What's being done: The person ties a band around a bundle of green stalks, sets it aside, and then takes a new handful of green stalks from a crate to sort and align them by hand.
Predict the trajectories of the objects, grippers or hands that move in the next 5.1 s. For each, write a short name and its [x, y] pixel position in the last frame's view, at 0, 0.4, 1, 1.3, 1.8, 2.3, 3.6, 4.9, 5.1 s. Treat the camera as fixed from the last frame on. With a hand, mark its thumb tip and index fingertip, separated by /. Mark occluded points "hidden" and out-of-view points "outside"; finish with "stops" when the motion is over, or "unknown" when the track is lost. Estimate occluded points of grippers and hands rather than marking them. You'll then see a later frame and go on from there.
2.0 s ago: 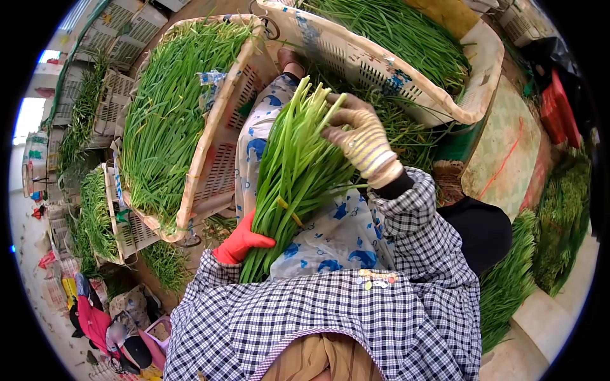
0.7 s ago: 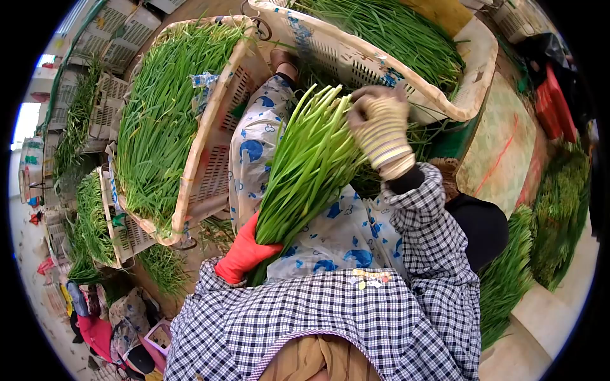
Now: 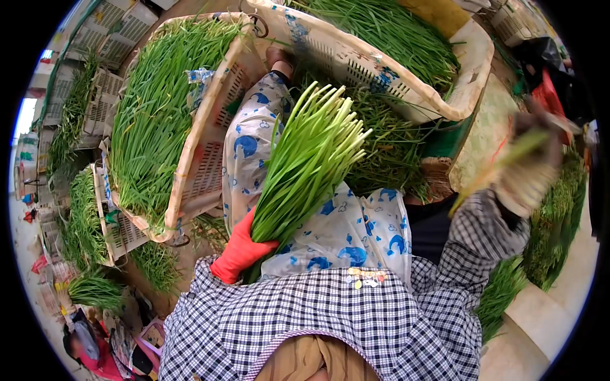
bunch of green chive stalks: [303, 173] [306, 178] [280, 165] [279, 168] [275, 166] [264, 168] [247, 150] [266, 154] [263, 154]
left hand: [279, 244]/[271, 203] [285, 243]/[276, 204] [261, 239]/[260, 204] [267, 240]/[262, 205] [262, 236]/[263, 202] [249, 237]/[259, 209] [246, 223]/[261, 204] [248, 204]/[274, 177] [238, 209]/[272, 179]
right hand: [549, 129]/[537, 106] [331, 136]/[335, 121] [569, 132]/[565, 115] [336, 154]/[335, 136] [342, 231]/[350, 228] [305, 153]/[313, 128] [439, 142]/[435, 126] [395, 107]/[392, 100] [431, 122]/[432, 105]

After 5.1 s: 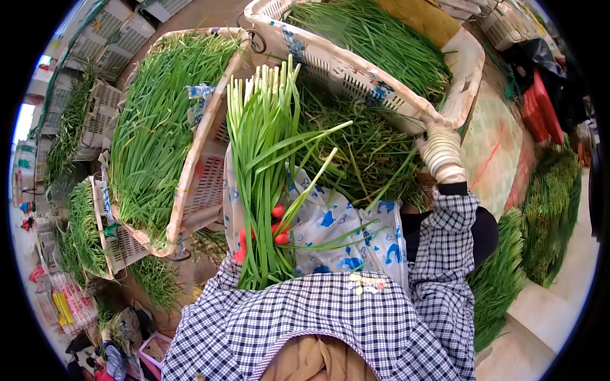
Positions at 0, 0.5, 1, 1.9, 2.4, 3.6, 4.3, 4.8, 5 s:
bunch of green chive stalks: [264, 170] [264, 172] [270, 175] [264, 189] [266, 190] [270, 189] [269, 186] [260, 185] [259, 183]
left hand: [241, 223]/[273, 194] [258, 255]/[273, 233] [260, 259]/[270, 233] [255, 267]/[264, 246] [256, 265]/[265, 242] [264, 262]/[272, 235] [256, 256]/[271, 232] [248, 253]/[268, 229] [239, 253]/[262, 227]
right hand: [425, 133]/[425, 116] [309, 128]/[320, 113] [417, 123]/[418, 110] [316, 174]/[313, 165] [345, 137]/[343, 136] [259, 252]/[263, 245] [397, 176]/[394, 165] [350, 181]/[341, 176] [377, 186]/[362, 187]

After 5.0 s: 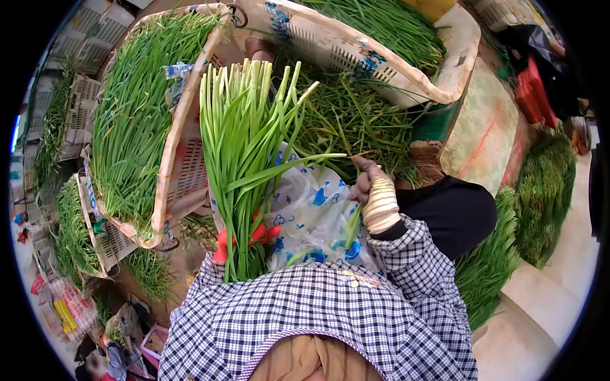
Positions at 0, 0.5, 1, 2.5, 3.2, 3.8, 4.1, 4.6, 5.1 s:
bunch of green chive stalks: [243, 162] [246, 154] [236, 153] [252, 169] [257, 171] [261, 171] [277, 168] [353, 184] [432, 157]
left hand: [225, 239]/[249, 209] [236, 226]/[259, 196] [230, 230]/[250, 202] [232, 242]/[232, 205] [278, 98]/[261, 57] [279, 102]/[282, 79] [292, 97]/[290, 37] [419, 54]/outside unknown
right hand: [370, 161]/[354, 162] [306, 153]/[297, 145] [405, 105]/[387, 96] [330, 89]/[277, 93] [297, 105]/[289, 102] [294, 101]/[286, 97] [296, 89]/[301, 74] [423, 57]/[430, 37] unknown

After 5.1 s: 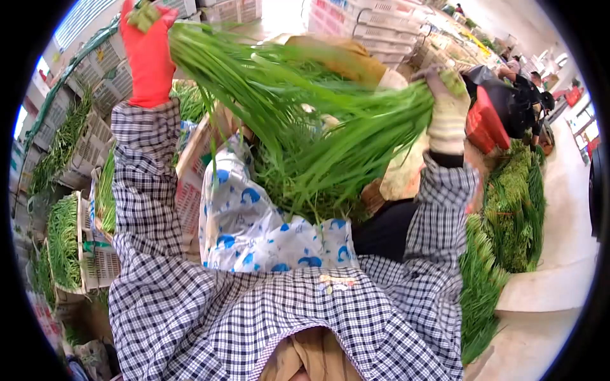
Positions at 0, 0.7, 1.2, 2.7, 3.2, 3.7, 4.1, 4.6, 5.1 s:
bunch of green chive stalks: [305, 124] [144, 126] [279, 227] [286, 216] [282, 213] [285, 208] [277, 210] [281, 206] [280, 211]
left hand: [167, 5]/outside [131, 150]/[179, 68] [296, 178]/[296, 152] [253, 232]/[271, 229] [257, 229]/[273, 222] [264, 225]/[273, 208] [254, 228]/[267, 200] [250, 222]/[269, 195] [255, 222]/[270, 199]
right hand: [435, 73]/[429, 70] [190, 82]/[186, 52] [314, 185]/[302, 182] [340, 147]/[338, 139] [306, 163]/[312, 149] [321, 136]/[324, 121] [285, 184]/[285, 170] [329, 103]/[318, 88] [308, 191]/[305, 180]

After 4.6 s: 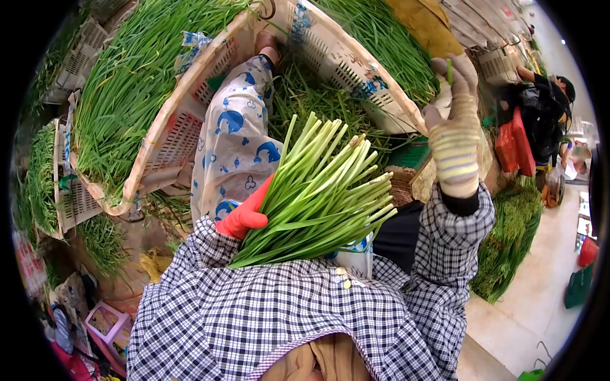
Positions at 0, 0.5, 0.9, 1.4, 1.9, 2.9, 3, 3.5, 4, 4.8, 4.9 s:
bunch of green chive stalks: [313, 200] [306, 201] [308, 199] [308, 197] [295, 201] [287, 210] [331, 210] [466, 141] [538, 111] [399, 104] [395, 106]
left hand: [269, 223]/[295, 169] [274, 218]/[293, 172] [264, 213]/[284, 179] [280, 212]/[289, 155] [305, 171]/[307, 151] [302, 200]/[320, 167] [262, 231]/[285, 208] [263, 125]/[283, 89] [363, 162]/[380, 151] [362, 142]/[374, 151] [370, 164]/[374, 162]
right hand: [438, 99]/[439, 73] [354, 192]/[354, 175] [449, 191]/[418, 161] [370, 159]/[369, 115] [368, 147]/[355, 119] [403, 140]/[403, 126] [498, 166]/[502, 153] [588, 180]/[594, 176] unknown

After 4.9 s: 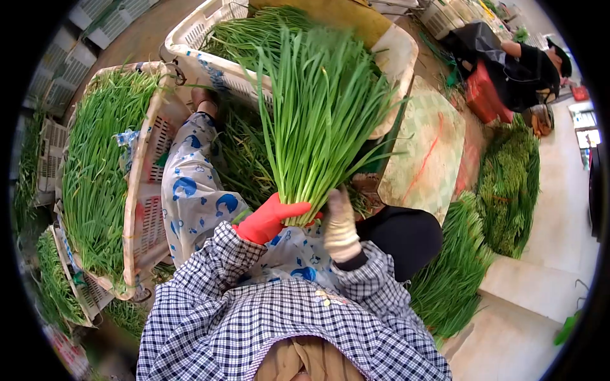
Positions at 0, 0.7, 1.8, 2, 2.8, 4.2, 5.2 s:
bunch of green chive stalks: [315, 129] [306, 120] [300, 128] [297, 123] [300, 120] [292, 118] [290, 114]
right hand: [322, 187]/[330, 167] [312, 178]/[328, 158] [317, 240]/[315, 233] [371, 228]/[376, 216] [333, 129]/[343, 117] [317, 172]/[308, 154] [297, 134]/[292, 108]

